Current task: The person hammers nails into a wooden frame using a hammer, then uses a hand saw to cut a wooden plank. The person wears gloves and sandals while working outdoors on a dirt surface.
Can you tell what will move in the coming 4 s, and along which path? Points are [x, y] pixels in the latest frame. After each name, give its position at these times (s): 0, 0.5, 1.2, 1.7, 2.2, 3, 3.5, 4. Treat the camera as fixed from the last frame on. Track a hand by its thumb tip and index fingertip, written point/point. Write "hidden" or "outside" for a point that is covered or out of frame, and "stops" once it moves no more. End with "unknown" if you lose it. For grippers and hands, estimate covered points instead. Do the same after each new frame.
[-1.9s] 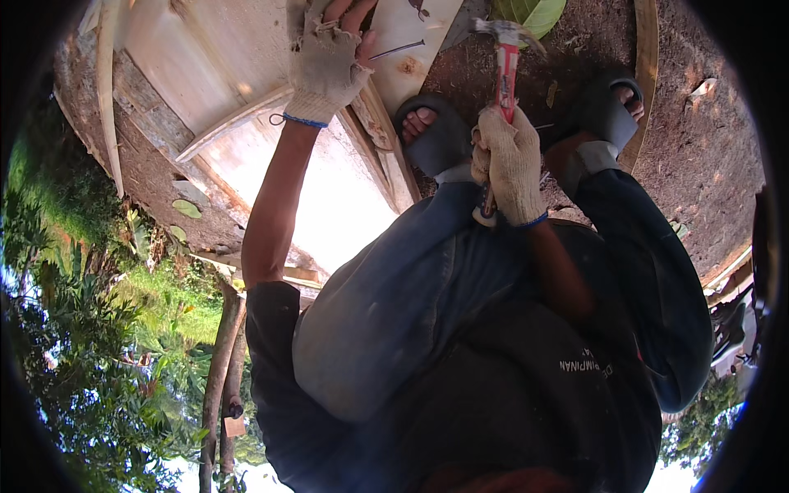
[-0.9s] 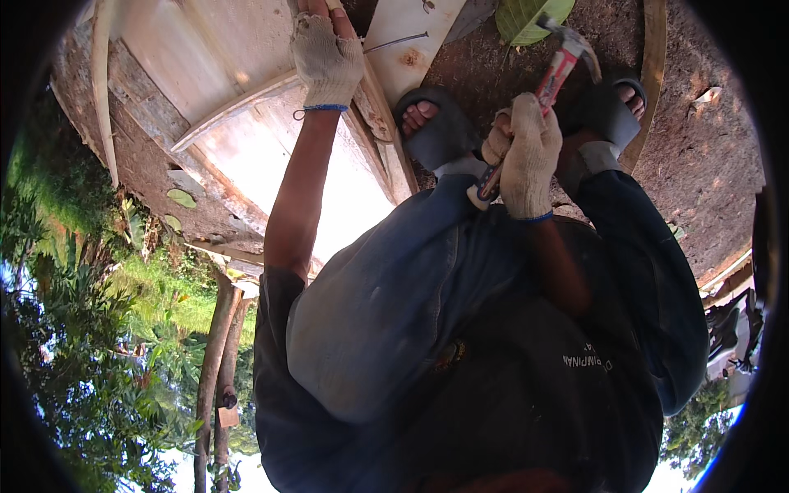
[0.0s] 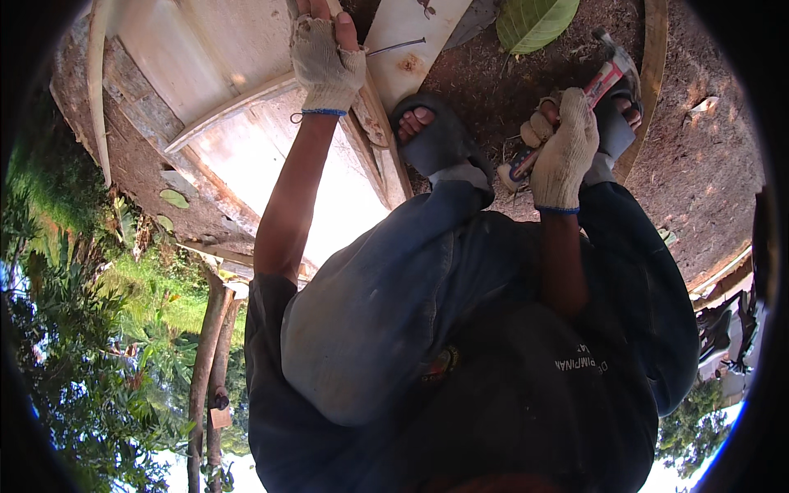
red-handled claw hammer: [594, 92] [473, 86] [475, 87] [505, 48] [511, 93] [436, 95] [520, 87] [603, 109]
right hand: [562, 93]/[564, 109] [455, 119]/[456, 125] [481, 113]/[484, 121] [498, 76]/[500, 90] [499, 120]/[496, 127] [445, 131]/[445, 136] [504, 114]/[507, 127] [575, 114]/[575, 126]

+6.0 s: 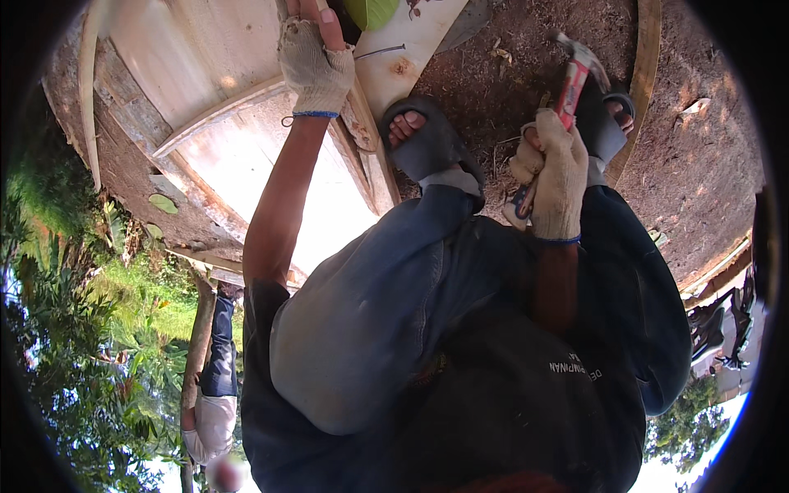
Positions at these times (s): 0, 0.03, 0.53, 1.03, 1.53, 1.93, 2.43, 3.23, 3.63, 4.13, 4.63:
red-handled claw hammer: [570, 99] [598, 106] [610, 99] [591, 122] [535, 98] [556, 109] [458, 92] [436, 100] [551, 85] [456, 89] [469, 90]
right hand: [517, 125]/[520, 137] [552, 117]/[553, 132] [563, 102]/[565, 113] [526, 100]/[523, 112] [489, 121]/[494, 130] [495, 118]/[494, 123] [448, 127]/[457, 128] [459, 135]/[463, 140] [506, 103]/[508, 108] [467, 126]/[470, 127] [467, 125]/[470, 128]

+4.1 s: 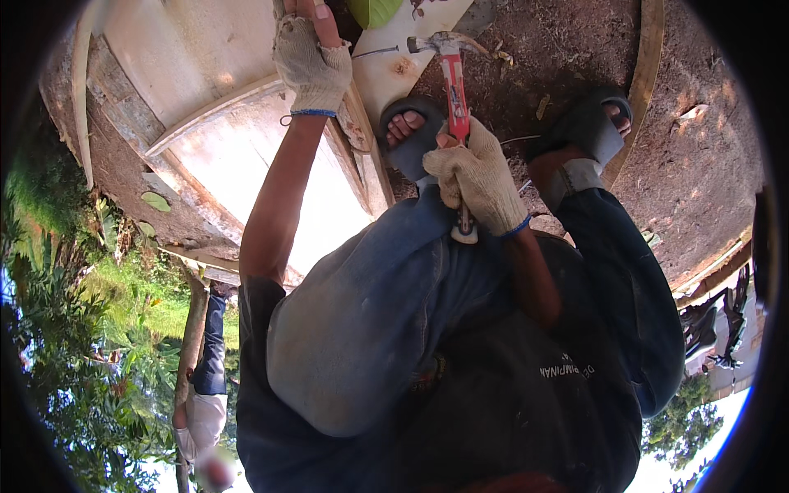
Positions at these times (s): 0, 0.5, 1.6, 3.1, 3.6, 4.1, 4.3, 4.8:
red-handled claw hammer: [455, 96] [468, 98] [545, 76] [510, 42] [502, 51] [501, 40] [512, 52] [539, 90]
left hand: [325, 11]/outside [321, 8]/outside [238, 38]/[249, 11] [301, 98]/[268, 77] [296, 102]/[267, 76] [298, 95]/[275, 43] [302, 89]/[274, 41] [300, 84]/[274, 37]
right hand: [465, 134]/[468, 135] [466, 133]/[469, 136] [520, 92]/[515, 100] [473, 53]/[479, 66] [466, 61]/[474, 74] [466, 47]/[475, 59] [485, 64]/[488, 75] [518, 100]/[512, 112]

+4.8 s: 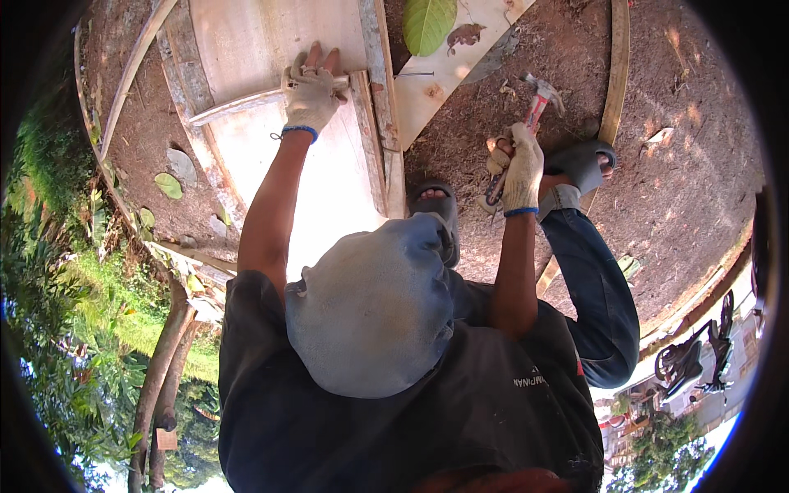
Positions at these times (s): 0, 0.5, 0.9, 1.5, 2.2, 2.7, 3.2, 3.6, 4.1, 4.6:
red-handled claw hammer: [534, 117] [536, 117] [502, 120] [587, 154] [484, 120] [535, 123] [584, 147] [543, 123] [591, 147] [607, 166]
right hand: [518, 123]/[513, 134] [523, 125]/[520, 133] [498, 133]/[498, 143] [563, 141]/[557, 153] [497, 131]/[494, 142] [530, 135]/[530, 148] [568, 145]/[566, 158] [530, 134]/[530, 144] [570, 142]/[569, 154] [576, 146]/[576, 157]

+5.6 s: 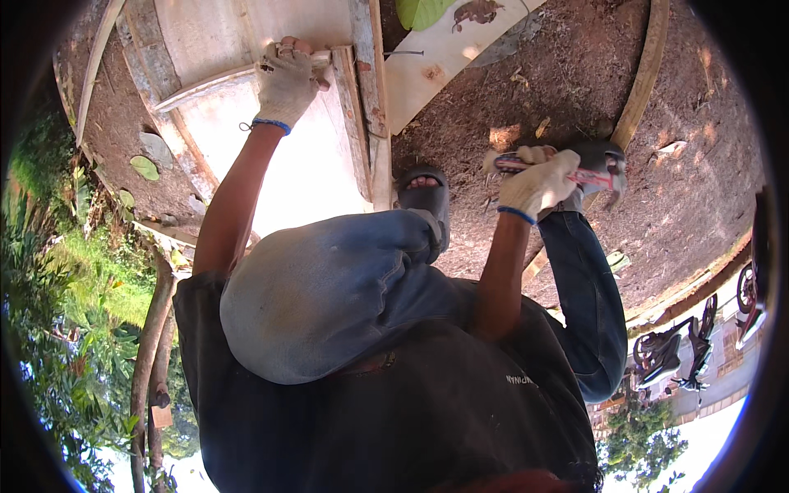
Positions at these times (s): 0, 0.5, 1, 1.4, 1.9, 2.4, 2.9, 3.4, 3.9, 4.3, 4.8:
red-handled claw hammer: [577, 176] [500, 113] [441, 110] [449, 112] [441, 113] [504, 129] [567, 151] [614, 185] [623, 205] [582, 152] [597, 158]
right hand: [557, 138]/[553, 147] [530, 128]/[525, 141] [444, 140]/[451, 150] [500, 147]/[500, 157] [471, 144]/[473, 156] [495, 145]/[496, 155] [546, 153]/[540, 161] [572, 166]/[574, 174] [591, 169]/[582, 179] [568, 153]/[564, 164] [574, 160]/[568, 167]

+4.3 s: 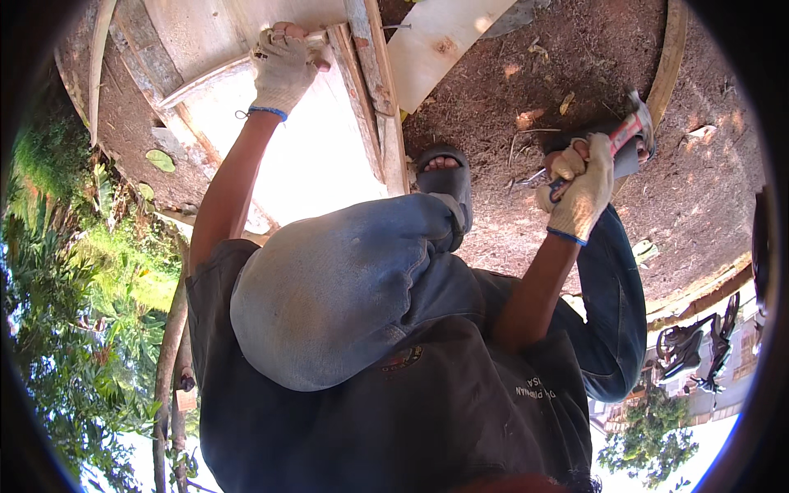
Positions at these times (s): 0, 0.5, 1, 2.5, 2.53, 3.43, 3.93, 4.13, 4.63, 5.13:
red-handled claw hammer: [614, 141] [630, 149] [653, 187] [671, 233] [654, 240] [658, 208] [673, 210] [421, 92] [422, 87] [557, 144]
right hand: [598, 140]/[594, 152] [605, 148]/[598, 155] [617, 166]/[608, 176] [630, 167]/[620, 180] [629, 174]/[618, 185] [637, 185]/[628, 200] [664, 189]/[646, 206] [507, 125]/[502, 141] [478, 120]/[476, 140] [533, 111]/[520, 128]

